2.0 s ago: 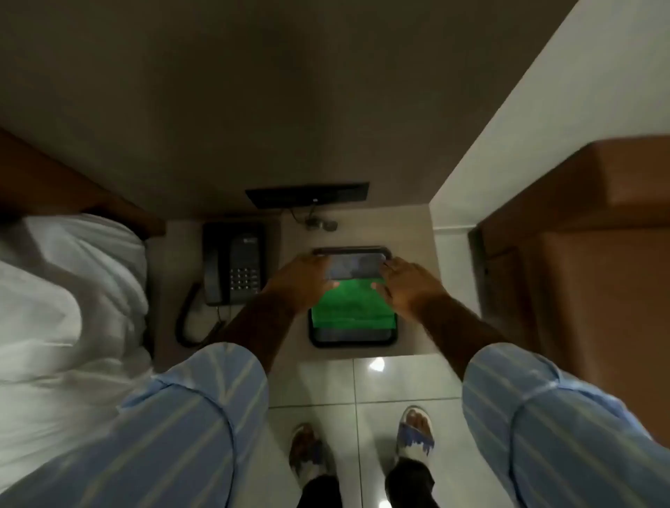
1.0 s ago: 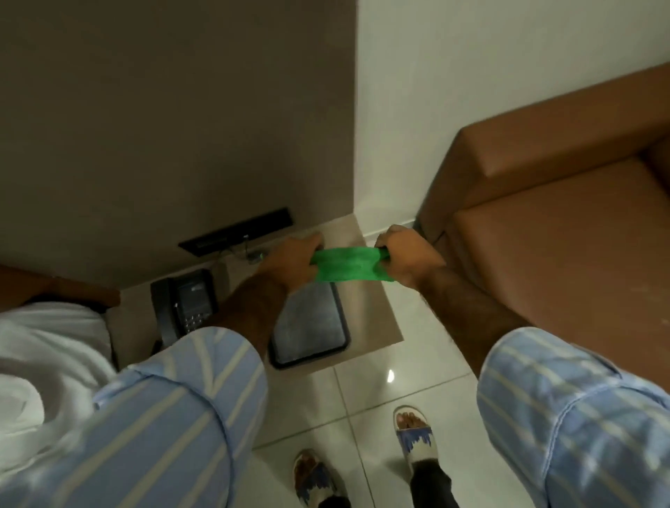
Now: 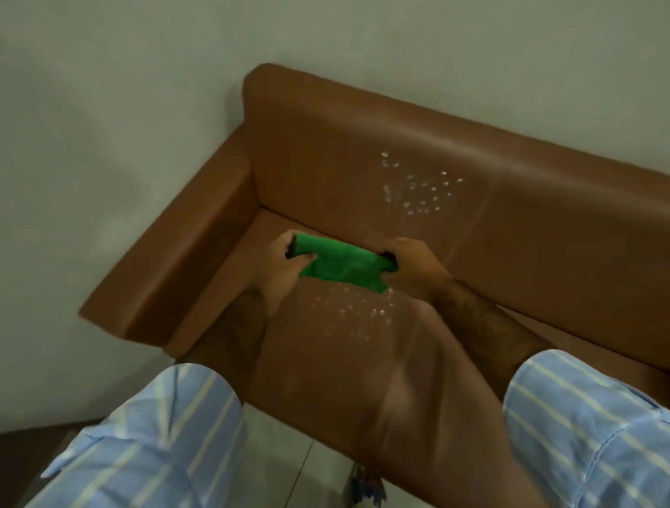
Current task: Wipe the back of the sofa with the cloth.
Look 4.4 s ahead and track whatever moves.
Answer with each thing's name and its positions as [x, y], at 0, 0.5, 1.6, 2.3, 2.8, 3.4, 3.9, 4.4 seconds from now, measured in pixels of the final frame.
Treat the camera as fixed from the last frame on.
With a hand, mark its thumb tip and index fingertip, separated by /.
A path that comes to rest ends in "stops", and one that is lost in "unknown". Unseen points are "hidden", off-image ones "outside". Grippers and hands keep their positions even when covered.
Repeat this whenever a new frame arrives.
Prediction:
green cloth: [343, 263] [372, 152] [444, 163] [454, 167] [461, 173] [434, 215] [390, 230] [383, 241]
left hand: [312, 254]/[314, 243] [357, 136]/[376, 130] [443, 190]/[442, 171] [450, 181]/[459, 168] [458, 190]/[465, 177] [439, 230]/[434, 215] [389, 231]/[374, 226] [377, 236]/[369, 232]
right hand: [386, 276]/[383, 265] [491, 145]/[490, 120] [492, 152]/[490, 123] [493, 151]/[491, 122] [492, 152]/[491, 123] [493, 150]/[491, 121] [492, 151]/[490, 122] [471, 192]/[487, 164]

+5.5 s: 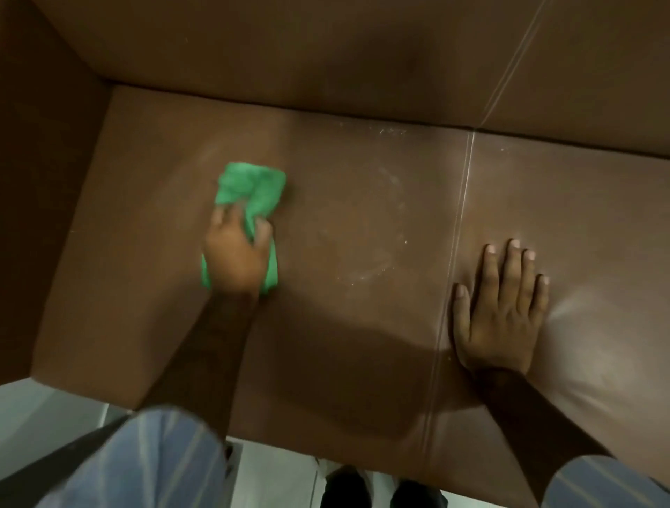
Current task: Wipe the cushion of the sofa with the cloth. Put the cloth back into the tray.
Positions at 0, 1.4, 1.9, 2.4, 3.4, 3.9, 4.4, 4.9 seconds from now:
green cloth: [246, 215] [256, 141] [301, 137] [349, 133] [380, 324] outside outside outside
left hand: [260, 221]/[246, 207] [263, 168]/[275, 145] unknown

